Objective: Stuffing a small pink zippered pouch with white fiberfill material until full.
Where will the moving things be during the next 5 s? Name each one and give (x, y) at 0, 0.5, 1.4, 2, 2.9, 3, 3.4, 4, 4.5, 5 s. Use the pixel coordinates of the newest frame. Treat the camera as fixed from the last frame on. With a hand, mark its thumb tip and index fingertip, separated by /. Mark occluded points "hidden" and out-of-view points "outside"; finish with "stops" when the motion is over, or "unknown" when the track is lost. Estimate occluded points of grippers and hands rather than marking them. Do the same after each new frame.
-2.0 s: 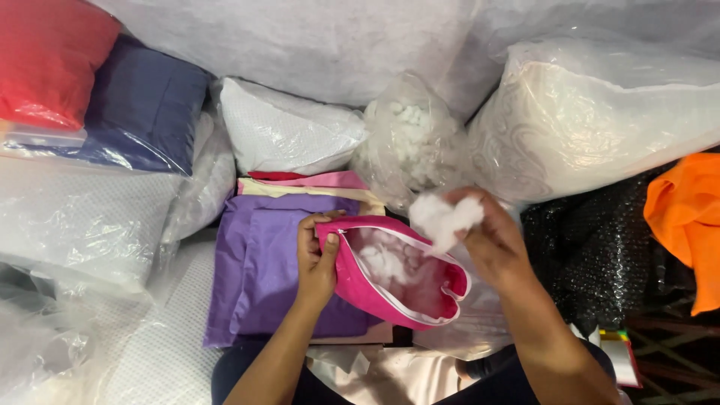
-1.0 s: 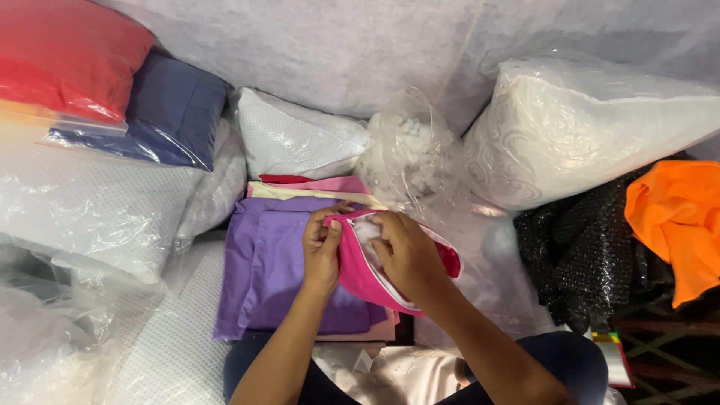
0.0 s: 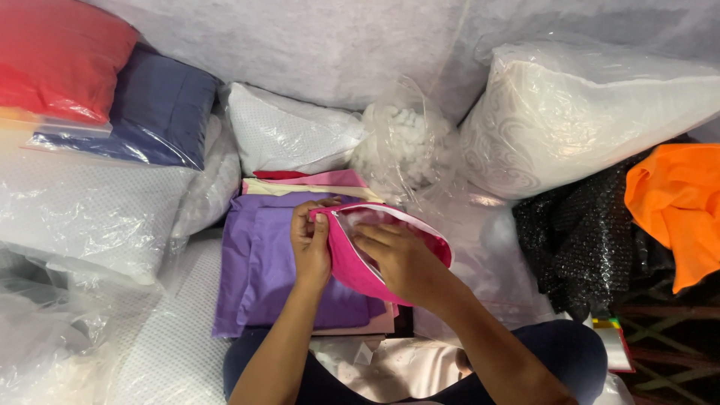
pink zippered pouch: (380, 254) (378, 248) (379, 229) (381, 225) (384, 230) (385, 232) (384, 230) (382, 234) (381, 228) (368, 227)
large clump of white fiberfill: hidden hidden hidden hidden hidden hidden (433, 133) (431, 125) (462, 144) (386, 204)
left hand: (322, 213)/(323, 209) (313, 212)/(311, 207) (309, 204)/(309, 202) (313, 200)/(313, 197) (319, 205)/(318, 202) (319, 204)/(320, 203) (318, 203)/(318, 202) (318, 205)/(317, 204) (311, 198)/(313, 198) (305, 197)/(308, 197)
right hand: (370, 248)/(351, 241) (422, 289)/(428, 279) (420, 157)/(433, 126) (430, 152)/(429, 137) (422, 156)/(433, 120) (417, 158)/(421, 146) (438, 146)/(437, 143) (445, 139)/(448, 131) (497, 134)/(496, 114) (399, 216)/(390, 188)

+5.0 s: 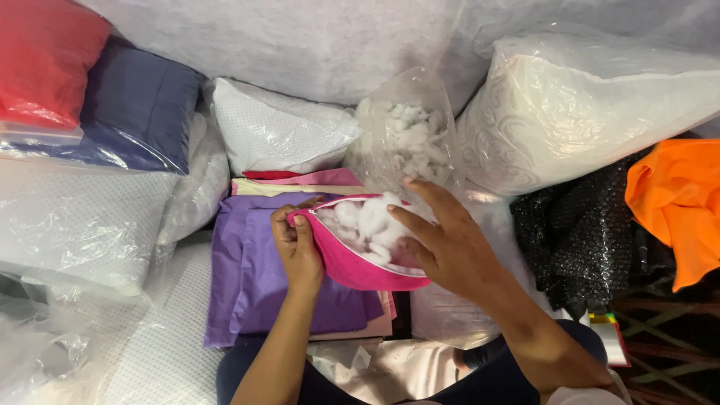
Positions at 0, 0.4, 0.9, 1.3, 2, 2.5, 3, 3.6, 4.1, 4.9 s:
pink zippered pouch: (366, 244) (357, 245) (367, 251) (369, 256) (384, 258) (384, 250) (381, 247) (393, 255) stops
large clump of white fiberfill: (385, 223) (377, 224) (389, 229) (383, 237) hidden hidden hidden hidden hidden hidden
left hand: (297, 215)/(300, 214) (286, 213)/(290, 213) (292, 223)/(295, 222) (295, 232)/(295, 228) (402, 277)/(416, 241) (416, 279)/(422, 250) (414, 274)/(420, 243) (393, 283)/(390, 242) (368, 268)/(362, 256) (354, 261)/(339, 246)
right hand: (399, 235)/(389, 206) (382, 290)/(373, 250) (398, 273)/(398, 246) (402, 269)/(390, 245) (438, 273)/(449, 256) (432, 253)/(444, 239) (437, 257)/(447, 230) (461, 253)/(448, 247) (423, 284)/(418, 271) (428, 286)/(430, 257)

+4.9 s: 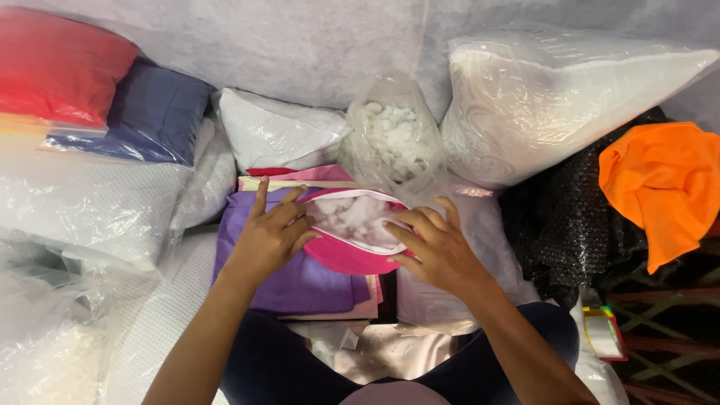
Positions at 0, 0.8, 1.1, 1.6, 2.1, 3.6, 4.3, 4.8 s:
left hand: (322, 232)/(311, 221) (349, 246)/(352, 239) (350, 246)/(350, 235) (376, 266)/(385, 236) (373, 264)/(377, 226) (290, 206)/(291, 206) stops
right hand: (386, 254)/(384, 226) (390, 255)/(386, 236) (404, 241)/(416, 236) (405, 240)/(397, 227) (412, 236)/(404, 232) (391, 250)/(392, 241) (405, 159)/(401, 150) (424, 158)/(429, 144)

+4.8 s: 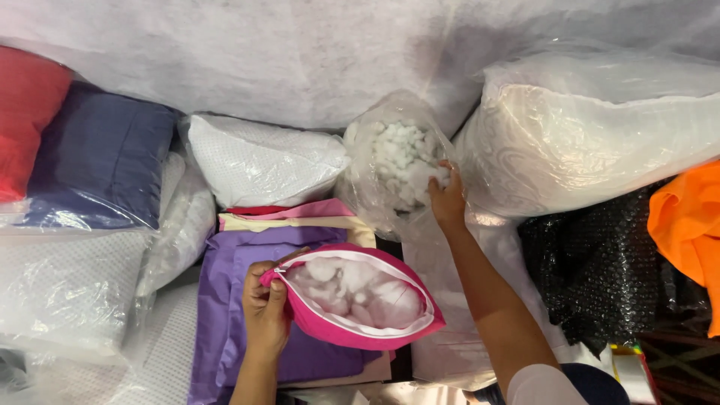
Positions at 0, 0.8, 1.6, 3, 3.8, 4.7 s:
pink zippered pouch: (356, 297) (358, 300) (354, 300) (341, 307) (335, 316) (334, 336)
small tuft of white fiberfill: (425, 177) (411, 180) (420, 228) (330, 290) hidden hidden
left hand: (280, 283)/(282, 273) (285, 283)/(285, 274) (276, 278)/(278, 276) (282, 279)/(278, 272) (277, 278)/(286, 275) (257, 308)/(278, 299)
right hand: (434, 182)/(439, 166) (412, 201)/(423, 172) (415, 239)/(409, 206) (351, 315)/(334, 296) (357, 342)/(348, 318) (383, 364)/(396, 350)

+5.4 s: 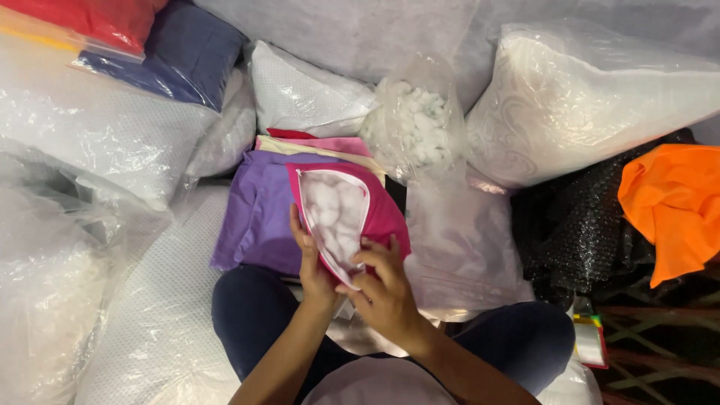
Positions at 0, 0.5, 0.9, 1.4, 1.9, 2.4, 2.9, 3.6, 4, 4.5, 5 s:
pink zippered pouch: (348, 223) (367, 234) (373, 237) (376, 236) (371, 234) (374, 233) (374, 235) (376, 242) (382, 246) (378, 238) (381, 238)
left hand: (306, 239)/(297, 208) (307, 222)/(291, 215) (333, 230)/(295, 208) (317, 222)/(299, 211) (327, 224)/(314, 220) (326, 226)/(307, 211) (323, 222)/(313, 213) (327, 230)/(326, 213) (341, 210)/(313, 191) (332, 207)/(319, 200) (333, 212)/(317, 200)
right hand: (338, 286)/(357, 286) (375, 262)/(375, 239) (361, 258)/(360, 233) (368, 235)/(369, 213) (359, 223)/(358, 197) (348, 233)/(346, 207) (350, 250)/(353, 220) (410, 213)/(435, 208) (407, 226)/(418, 208) (363, 248)/(370, 221) (364, 242)/(374, 215)

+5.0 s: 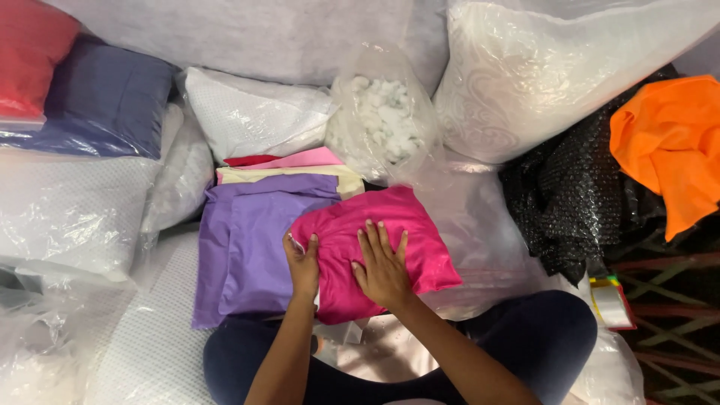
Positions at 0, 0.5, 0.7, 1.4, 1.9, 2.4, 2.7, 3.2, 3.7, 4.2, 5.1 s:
pink zippered pouch: (372, 253) (372, 249) (373, 252) (384, 232) (384, 236) (387, 233) stops
left hand: (315, 236)/(296, 226) (318, 238)/(300, 224) (320, 239)/(314, 241) (322, 228)/(300, 220) (336, 235)/(298, 225) (342, 232)/(306, 217) (335, 230)/(303, 220) (338, 232)/(305, 211) (338, 233)/(321, 209) (334, 235)/(312, 211) (336, 245)/(332, 218)
right hand: (355, 262)/(360, 231) (385, 263)/(391, 232) (390, 267)/(401, 241) (383, 235)/(389, 208) (366, 251)/(379, 219) (357, 239)/(366, 211) (348, 244)/(355, 215) (359, 234)/(362, 204) (368, 243)/(376, 211) (396, 245)/(404, 219) (361, 233)/(362, 205)

